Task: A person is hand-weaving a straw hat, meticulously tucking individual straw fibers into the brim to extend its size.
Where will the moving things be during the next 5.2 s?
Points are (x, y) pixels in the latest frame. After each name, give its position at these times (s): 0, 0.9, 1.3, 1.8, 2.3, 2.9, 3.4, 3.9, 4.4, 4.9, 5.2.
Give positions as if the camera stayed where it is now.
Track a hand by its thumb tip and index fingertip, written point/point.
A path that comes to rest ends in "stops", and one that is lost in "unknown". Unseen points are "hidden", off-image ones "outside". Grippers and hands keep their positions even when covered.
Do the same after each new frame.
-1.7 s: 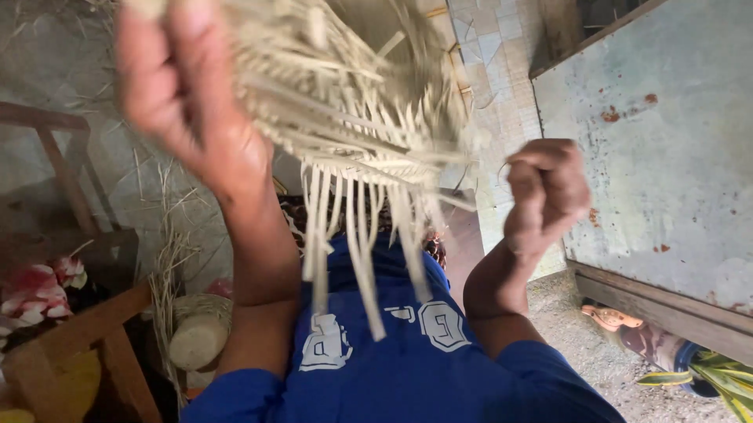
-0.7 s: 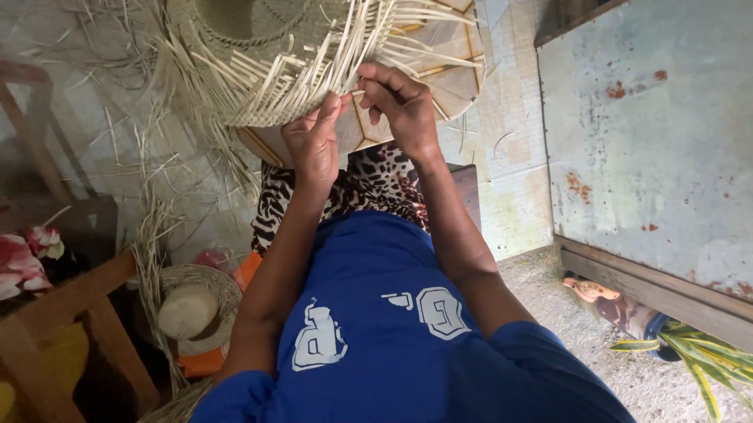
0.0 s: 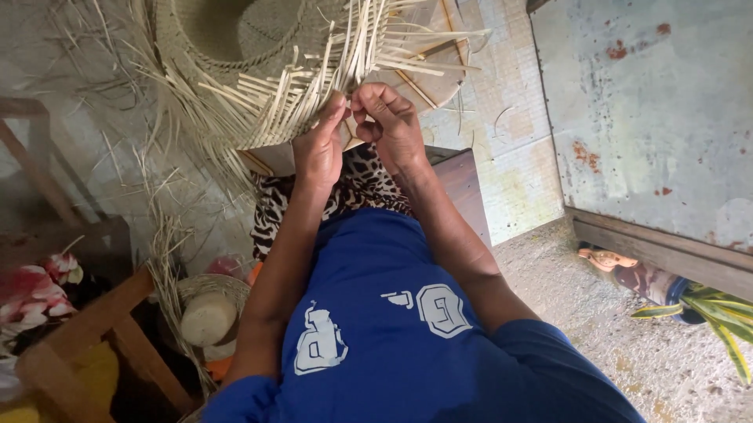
partly woven straw hat with fringed brim: (265, 61) (273, 58) (273, 60) (269, 63) (273, 63) (270, 62) (277, 63) (288, 66) (290, 64) stops
left hand: (344, 108)/(336, 98) (355, 103)/(354, 96) (353, 105)/(354, 99) (346, 106)/(348, 104) (345, 109)/(348, 113) (348, 124)/(336, 99) (352, 119)/(343, 97) (352, 116)/(345, 96) (344, 112)/(351, 105) (343, 108)/(355, 114) (333, 105)/(340, 127)

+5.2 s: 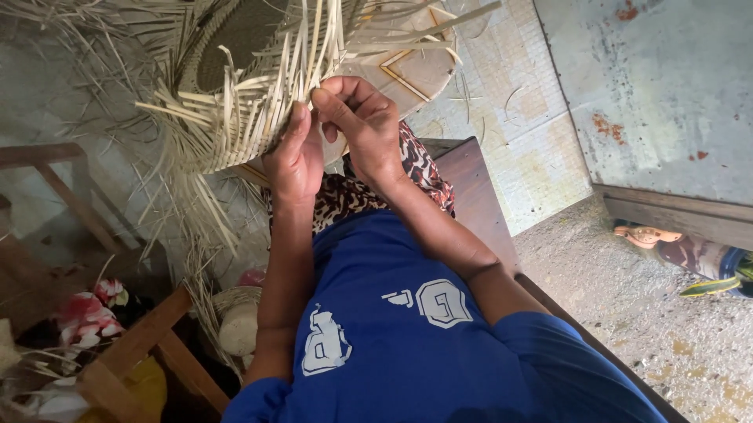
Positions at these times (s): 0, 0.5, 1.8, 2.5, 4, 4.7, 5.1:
partly woven straw hat with fringed brim: (256, 73) (256, 75) (251, 80) (240, 53) (246, 70) (246, 74) (253, 76)
left hand: (303, 110)/(313, 130) (295, 112)/(309, 131) (325, 125)/(320, 112) (325, 92)/(322, 100) (327, 121)/(309, 99) (328, 115)/(315, 95) (328, 113)/(322, 98)
right hand: (325, 93)/(321, 103) (320, 95)/(317, 103) (338, 39)/(334, 44) (319, 70)/(321, 56) (322, 86)/(322, 94) (323, 85)/(321, 92) (328, 88)/(327, 93)

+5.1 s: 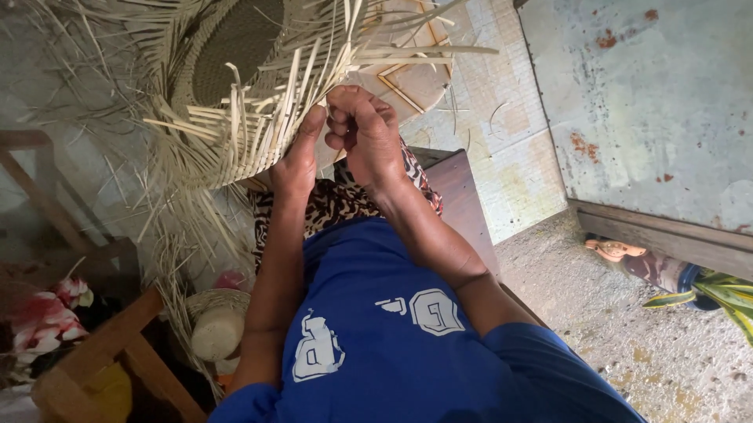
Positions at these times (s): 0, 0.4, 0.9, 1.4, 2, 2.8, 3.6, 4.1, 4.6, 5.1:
partly woven straw hat with fringed brim: (256, 80) (257, 82) (256, 77) (255, 73) (252, 73) (248, 78) (230, 81) (235, 83) (226, 74) (223, 71)
left hand: (330, 122)/(324, 105) (327, 118)/(314, 91) (321, 120)/(323, 111) (318, 117)/(316, 107) (318, 119)/(295, 96) (319, 104)/(316, 94) (296, 125)/(308, 142) (298, 126)/(309, 125) (299, 112)/(291, 105) (299, 115)/(288, 158)
right hand: (334, 97)/(332, 102) (338, 97)/(337, 104) (335, 94)/(326, 98) (328, 94)/(326, 100) (321, 100)/(332, 92) (321, 99)/(331, 98) (313, 107)/(316, 104) (359, 60)/(332, 55) (437, 50)/(435, 48) (309, 91)/(323, 105)

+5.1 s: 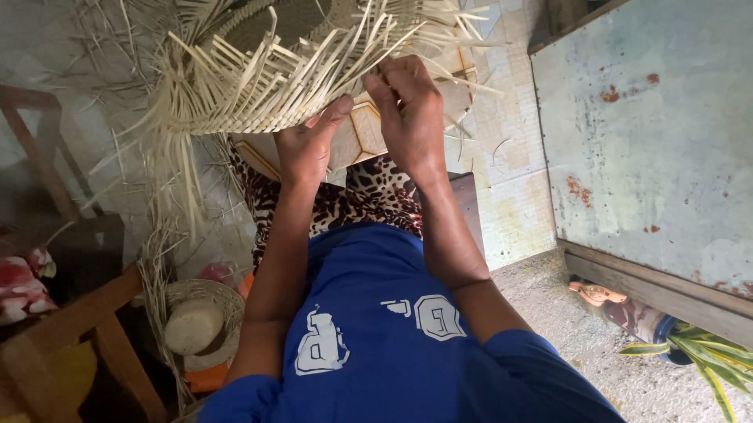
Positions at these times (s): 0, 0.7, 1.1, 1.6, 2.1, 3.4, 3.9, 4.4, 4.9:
partly woven straw hat with fringed brim: (288, 49) (293, 46) (294, 47) (296, 54) (303, 58) (313, 54) (314, 56) (295, 46) (293, 49)
left hand: (344, 104)/(325, 143) (353, 94)/(350, 91) (351, 91)/(345, 84) (356, 92)/(349, 91) (358, 99)/(349, 100) (363, 103)/(354, 126) (362, 111)/(343, 148) (345, 119)/(337, 107) (352, 102)/(340, 89)
right hand: (369, 79)/(377, 94) (386, 94)/(385, 95) (369, 103)/(364, 105) (376, 94)/(369, 103) (387, 89)/(385, 81) (386, 94)/(384, 91) (381, 96)/(388, 99) (367, 92)/(368, 99) (372, 110)/(362, 103)

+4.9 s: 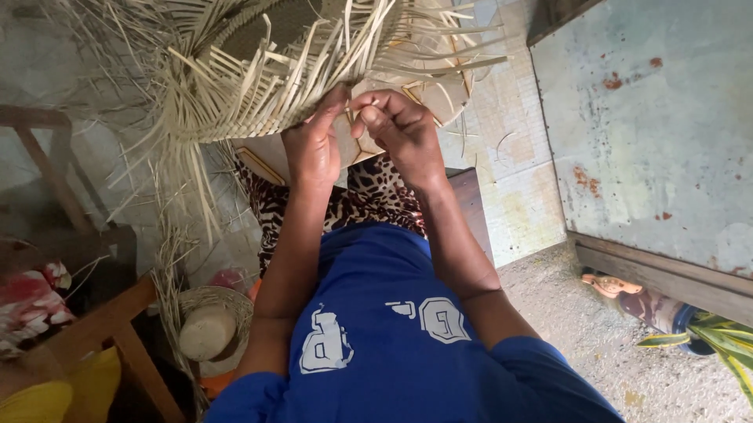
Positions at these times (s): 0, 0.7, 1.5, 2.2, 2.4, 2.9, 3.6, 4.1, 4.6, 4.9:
partly woven straw hat with fringed brim: (282, 54) (300, 62) (306, 65) (303, 69) (304, 70) (305, 69) (311, 72) (311, 72) (305, 70) (303, 69)
left hand: (345, 103)/(333, 91) (354, 110)/(345, 95) (356, 104)/(356, 100) (358, 107)/(360, 105) (358, 109)/(361, 109) (357, 111)/(361, 108) (361, 108)/(367, 94) (358, 111)/(358, 98) (351, 116)/(343, 103) (353, 111)/(350, 104)
right hand: (363, 109)/(352, 104) (368, 95)/(365, 99) (384, 89)/(376, 94) (383, 91)/(378, 99) (385, 94)/(379, 102) (385, 93)/(380, 101) (389, 91)/(381, 96) (385, 91)/(379, 96) stops

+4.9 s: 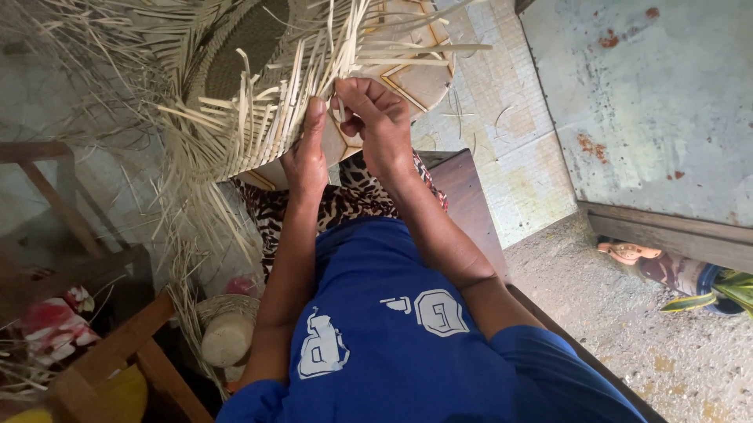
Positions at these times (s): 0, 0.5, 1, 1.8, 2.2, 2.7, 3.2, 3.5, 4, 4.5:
partly woven straw hat with fringed brim: (259, 73) (262, 74) (260, 75) (256, 81) (238, 81) (239, 76) (245, 74) (245, 75) (239, 67) (239, 73)
left hand: (319, 109)/(319, 101) (322, 106)/(326, 102) (318, 117)/(312, 105) (322, 127)/(315, 118) (310, 122)/(301, 114) (314, 114)/(307, 109) (320, 112)/(311, 105) (322, 104)/(301, 89) (311, 97)/(305, 89) (313, 98)/(307, 88)
right hand: (342, 84)/(336, 92) (348, 83)/(342, 90) (339, 90)/(341, 90) (380, 36)/(358, 24) (353, 19)/(349, 25) (328, 104)/(321, 77) (327, 91)/(324, 77) (326, 89)/(337, 97) (341, 87)/(339, 90) (333, 99)/(334, 106)

